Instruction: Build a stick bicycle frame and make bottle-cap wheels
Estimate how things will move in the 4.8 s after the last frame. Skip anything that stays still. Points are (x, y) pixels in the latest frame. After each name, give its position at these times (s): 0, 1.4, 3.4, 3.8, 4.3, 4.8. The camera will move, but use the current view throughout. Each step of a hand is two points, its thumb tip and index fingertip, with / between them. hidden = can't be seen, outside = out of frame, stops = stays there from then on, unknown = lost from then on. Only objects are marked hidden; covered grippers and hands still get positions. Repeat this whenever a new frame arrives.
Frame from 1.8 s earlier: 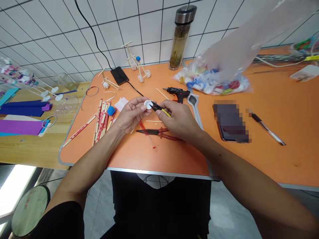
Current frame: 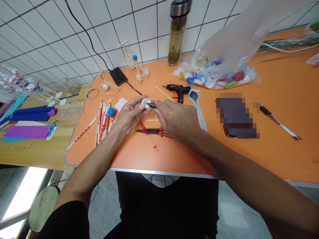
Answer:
white bottle cap: (147, 103) (146, 103) (136, 97) (139, 100) (144, 110) (151, 114)
green and yellow thread snips: (153, 106) (151, 105) (276, 96) stops
yellow-handled pliers: hidden hidden hidden outside (158, 91) (156, 104)
left hand: (148, 104)/(147, 98) (148, 105)/(147, 100) (138, 95)/(134, 93) (142, 98)/(140, 94) (141, 111)/(149, 102) (150, 115)/(157, 108)

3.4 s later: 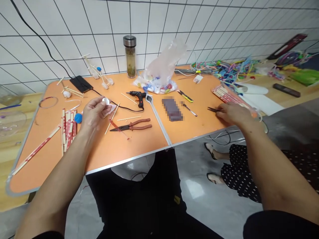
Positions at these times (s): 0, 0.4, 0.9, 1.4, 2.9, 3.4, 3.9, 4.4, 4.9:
white bottle cap: (106, 102) (109, 103) (115, 108) (121, 111) (101, 98) (111, 102) stops
yellow-handled pliers: hidden (211, 96) (124, 95) (124, 106) (128, 103) (127, 105) stops
left hand: (108, 99)/(103, 98) (112, 101)/(110, 98) (114, 108)/(118, 102) (121, 111)/(125, 107) (101, 98)/(100, 92) (112, 102)/(110, 97) (113, 101)/(110, 100) stops

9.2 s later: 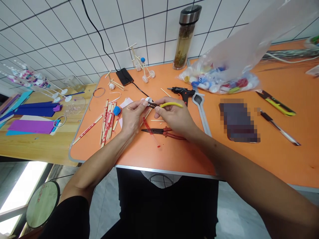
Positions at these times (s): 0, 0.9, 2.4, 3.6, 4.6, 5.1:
white bottle cap: (149, 101) (149, 100) (146, 97) (136, 97) (140, 102) (143, 100)
green and yellow thread snips: (276, 103) (276, 103) (276, 103) (276, 103) (276, 103) (236, 102)
yellow-handled pliers: (164, 105) (161, 108) (164, 106) (164, 115) (160, 125) (160, 125)
left hand: (150, 101)/(146, 102) (150, 98)/(147, 102) (144, 94)/(143, 98) (137, 96)/(135, 93) (144, 102)/(141, 98) (142, 102)/(143, 94)
right hand: (154, 109)/(154, 107) (154, 110)/(152, 108) (155, 108)/(151, 106) (170, 117)/(161, 113) (206, 98)/(199, 94) unknown

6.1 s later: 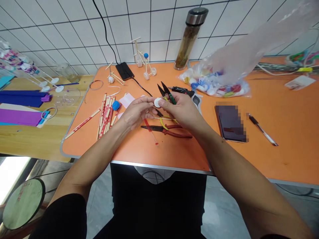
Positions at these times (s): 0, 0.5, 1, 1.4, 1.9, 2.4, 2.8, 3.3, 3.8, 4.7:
white bottle cap: (158, 103) (154, 99) (151, 96) (150, 96) stops
green and yellow thread snips: (168, 94) (171, 95) (167, 102) (167, 102) (168, 102) (168, 102) (168, 102) (168, 102) (170, 101) (166, 104)
left hand: (157, 105)/(157, 103) (157, 100)/(152, 101) (154, 98)/(152, 98) (154, 97)/(151, 98) (155, 98)/(150, 97) (155, 98)/(150, 97) (156, 98)/(151, 97) (157, 96)/(151, 98) (154, 98)/(152, 98) (151, 99)/(153, 100)
right hand: (154, 100)/(163, 105) (161, 97)/(164, 103) (162, 107)/(160, 111) (161, 107)/(160, 113) (160, 108)/(159, 114) (161, 109)/(160, 115) (161, 108)/(160, 115) (161, 108)/(159, 113) (158, 107)/(159, 110) (158, 109)/(157, 108)

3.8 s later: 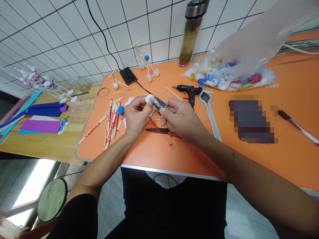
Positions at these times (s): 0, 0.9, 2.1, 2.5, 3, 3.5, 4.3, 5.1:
white bottle cap: (150, 99) (150, 99) (151, 98) (150, 89) (151, 91) (155, 91) (154, 94) (153, 92)
green and yellow thread snips: (162, 106) (162, 108) (162, 105) (159, 95) (158, 99) (163, 98) (163, 101) (163, 103)
left hand: (155, 100)/(153, 101) (152, 101)/(154, 102) (158, 99)/(152, 96) (156, 88)/(151, 87) (156, 92)/(153, 90) (159, 93)/(154, 92) (158, 91)/(152, 95) (156, 91)/(149, 96)
right hand: (159, 110)/(160, 112) (160, 111)/(159, 110) (163, 108)/(159, 106) (158, 99)/(160, 98) (163, 102)/(159, 100) (159, 99)/(163, 99) (161, 103)/(161, 104) (159, 101)/(160, 102)

